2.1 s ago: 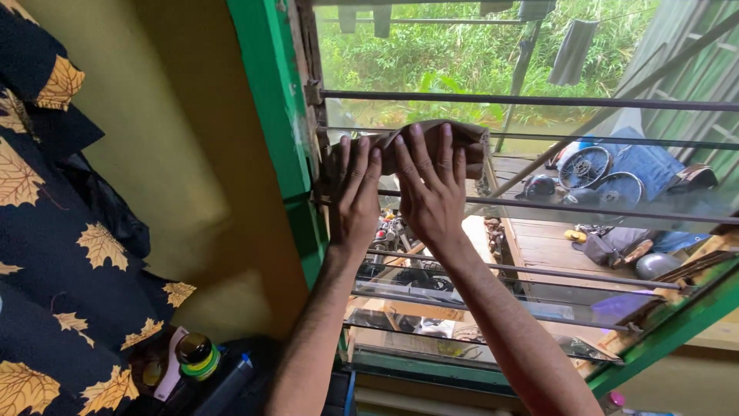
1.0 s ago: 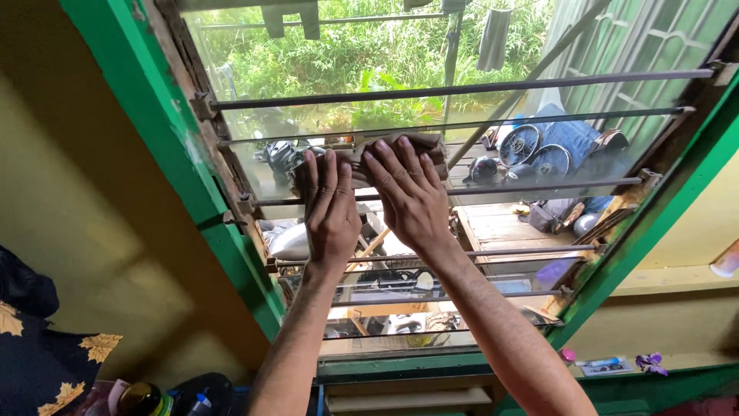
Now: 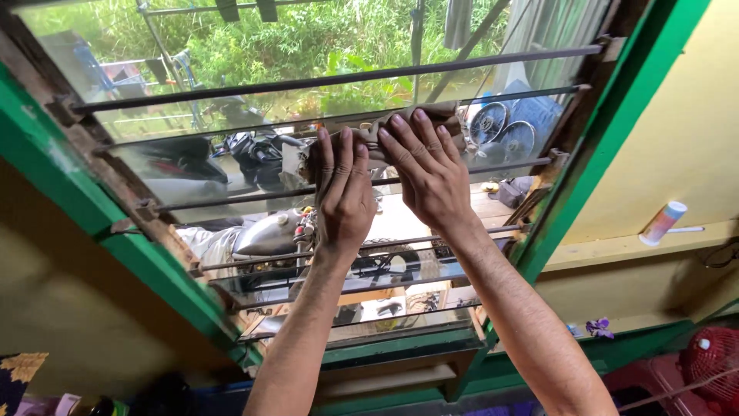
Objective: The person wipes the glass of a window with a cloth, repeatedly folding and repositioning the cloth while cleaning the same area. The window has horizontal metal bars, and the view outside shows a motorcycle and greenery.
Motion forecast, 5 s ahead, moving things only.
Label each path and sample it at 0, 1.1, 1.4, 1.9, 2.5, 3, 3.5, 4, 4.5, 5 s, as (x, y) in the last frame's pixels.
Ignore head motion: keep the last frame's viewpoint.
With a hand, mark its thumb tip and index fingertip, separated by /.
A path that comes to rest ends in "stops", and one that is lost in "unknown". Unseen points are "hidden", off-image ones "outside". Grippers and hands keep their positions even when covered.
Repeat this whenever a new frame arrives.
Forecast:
brown-grey cloth: (381, 141) (487, 136) (488, 127) (405, 126) (237, 147) (303, 133) (440, 120) (499, 116) (409, 129) (278, 147)
left hand: (366, 162)/(366, 144) (472, 155)/(477, 135) (470, 148)/(477, 128) (375, 145)/(387, 128) (205, 173)/(207, 153) (287, 154)/(285, 135) (427, 134)/(428, 115) (475, 136)/(486, 114) (386, 146)/(393, 126) (253, 164)/(257, 145)
right hand: (392, 156)/(377, 132) (494, 158)/(494, 126) (493, 146)/(496, 110) (411, 145)/(406, 112) (235, 169)/(212, 140) (318, 156)/(298, 127) (455, 138)/(445, 108) (501, 140)/(505, 105) (416, 147)/(411, 117) (289, 166)/(272, 136)

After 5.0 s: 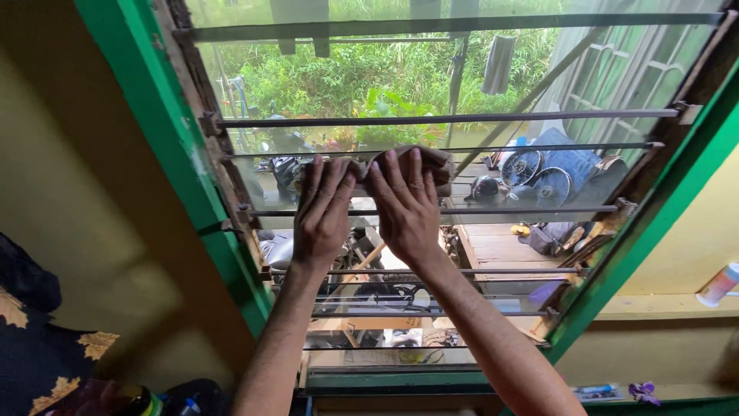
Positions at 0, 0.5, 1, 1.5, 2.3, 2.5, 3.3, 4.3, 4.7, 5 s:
brown-grey cloth: (372, 174) (326, 173) (423, 172) (531, 167) (585, 171) (591, 181) (481, 275) (536, 171) (545, 160) (536, 158)
left hand: (348, 189)/(355, 172) (309, 192)/(311, 175) (410, 191)/(413, 173) (515, 181)/(517, 165) (578, 183)/(575, 165) (580, 192)/(569, 179) (472, 264)/(457, 243) (508, 186)/(495, 183) (525, 188)/(540, 155) (523, 187)/(539, 149)
right hand: (376, 193)/(368, 165) (336, 193)/(320, 169) (435, 193)/(422, 170) (537, 187)/(530, 164) (591, 190)/(593, 162) (601, 188)/(590, 170) (502, 284)/(505, 267) (556, 209)/(556, 181) (554, 186)/(539, 161) (528, 197)/(536, 153)

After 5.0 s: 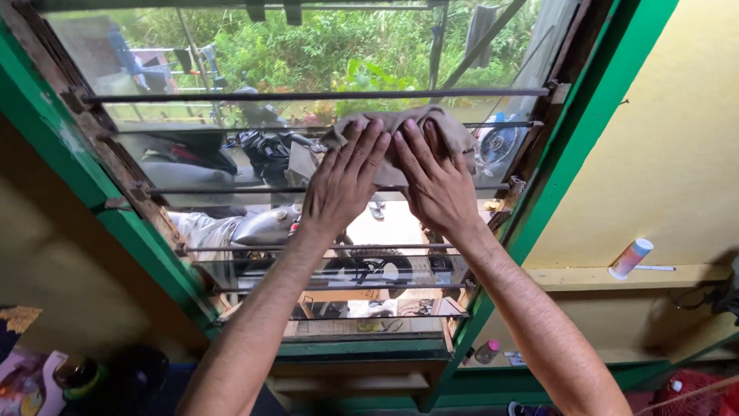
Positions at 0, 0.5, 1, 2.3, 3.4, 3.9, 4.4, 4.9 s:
brown-grey cloth: (396, 142) (397, 144) (393, 145) (221, 157) (355, 148) (440, 145) (438, 144) (344, 145)
left hand: (382, 170)/(389, 133) (381, 170)/(387, 137) (378, 169)/(386, 133) (209, 192)/(206, 153) (351, 175)/(351, 138) (432, 173)/(447, 138) (422, 175)/(433, 142) (331, 174)/(332, 142)
right hand: (400, 181)/(394, 136) (391, 174)/(397, 128) (394, 173)/(393, 126) (237, 191)/(203, 145) (363, 179)/(359, 135) (445, 183)/(449, 135) (431, 172)/(444, 126) (345, 182)/(341, 133)

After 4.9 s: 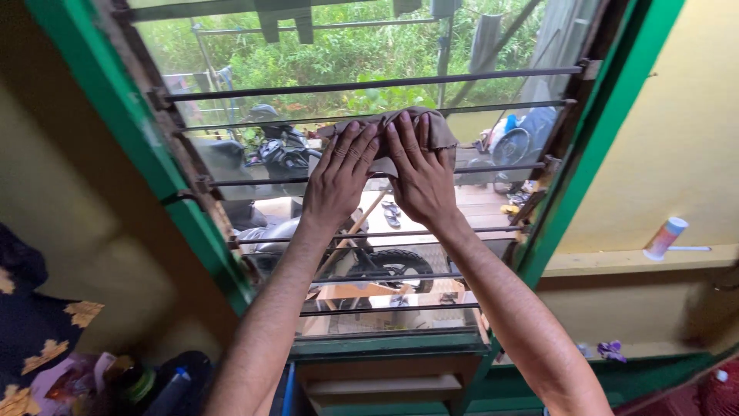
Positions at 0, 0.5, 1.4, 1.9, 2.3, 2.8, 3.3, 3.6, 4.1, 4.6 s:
brown-grey cloth: (388, 139) (278, 151) (312, 153) (424, 144) (484, 135) (479, 136) (419, 146) (351, 150) (270, 158) (313, 154)
left hand: (377, 167)/(378, 136) (272, 183)/(268, 152) (312, 179)/(311, 148) (415, 168)/(422, 137) (478, 161)/(492, 127) (461, 162)/(475, 130) (408, 173)/(411, 142) (347, 179)/(344, 150) (260, 190)/(258, 163) (315, 183)/(313, 153)
right hand: (387, 175)/(387, 127) (287, 185)/(272, 142) (328, 188)/(312, 148) (431, 182)/(426, 136) (490, 169)/(492, 127) (469, 161)/(485, 115) (412, 171)/(421, 124) (346, 178)/(351, 131) (272, 185)/(260, 144) (328, 181)/(311, 148)

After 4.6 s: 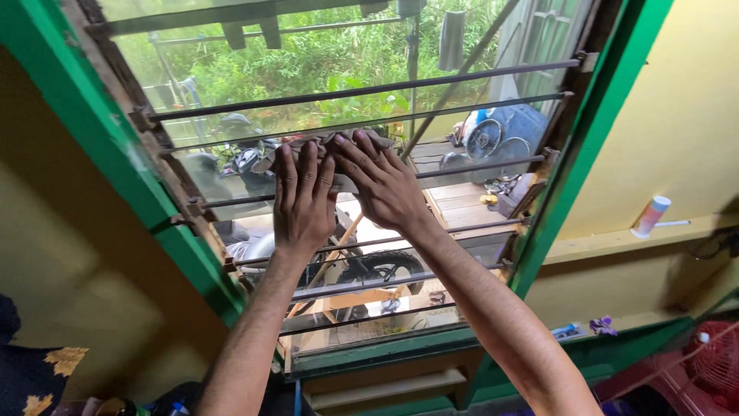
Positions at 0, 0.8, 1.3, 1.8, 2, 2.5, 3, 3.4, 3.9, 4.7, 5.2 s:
brown-grey cloth: (333, 156) (496, 128) (514, 121) (458, 133) (420, 139) (318, 154) (254, 158) (267, 157) (338, 142) (470, 124) (498, 127)
left hand: (337, 186)/(332, 155) (492, 151)/(502, 117) (502, 150)/(518, 114) (453, 161)/(457, 126) (421, 169)/(419, 134) (317, 183)/(310, 149) (253, 189)/(245, 156) (268, 186)/(257, 153) (341, 173)/(337, 139) (477, 161)/(475, 117) (502, 160)/(505, 121)
right hand: (349, 183)/(331, 150) (496, 162)/(500, 115) (501, 153)/(521, 106) (447, 160)/(466, 114) (409, 169)/(424, 123) (317, 182)/(316, 139) (263, 188)/(251, 144) (283, 186)/(271, 147) (353, 177)/(344, 137) (473, 163)/(478, 118) (500, 158)/(508, 119)

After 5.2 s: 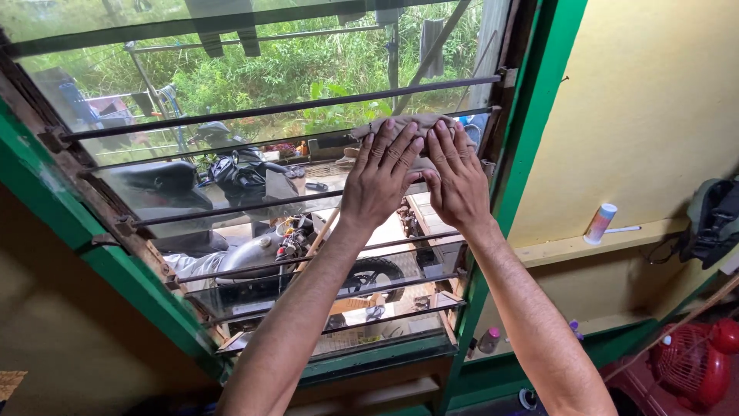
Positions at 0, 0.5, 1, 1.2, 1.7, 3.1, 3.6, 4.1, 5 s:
brown-grey cloth: (418, 140) (389, 140) (290, 157) (230, 166) (165, 180) (409, 136) (436, 128) (384, 142) (163, 170)
left hand: (423, 172)/(424, 134) (386, 174)/(384, 138) (290, 189)/(284, 156) (234, 196)/(222, 166) (177, 211)/(161, 178) (417, 169)/(414, 133) (431, 166)/(434, 132) (378, 174)/(378, 144) (173, 207)/(161, 178)
right hand: (422, 171)/(427, 132) (385, 173)/(395, 128) (287, 190)/(290, 146) (231, 197)/(226, 156) (168, 205)/(156, 169) (416, 163)/(417, 127) (434, 161)/(440, 123) (381, 169)/(378, 132) (160, 200)/(146, 166)

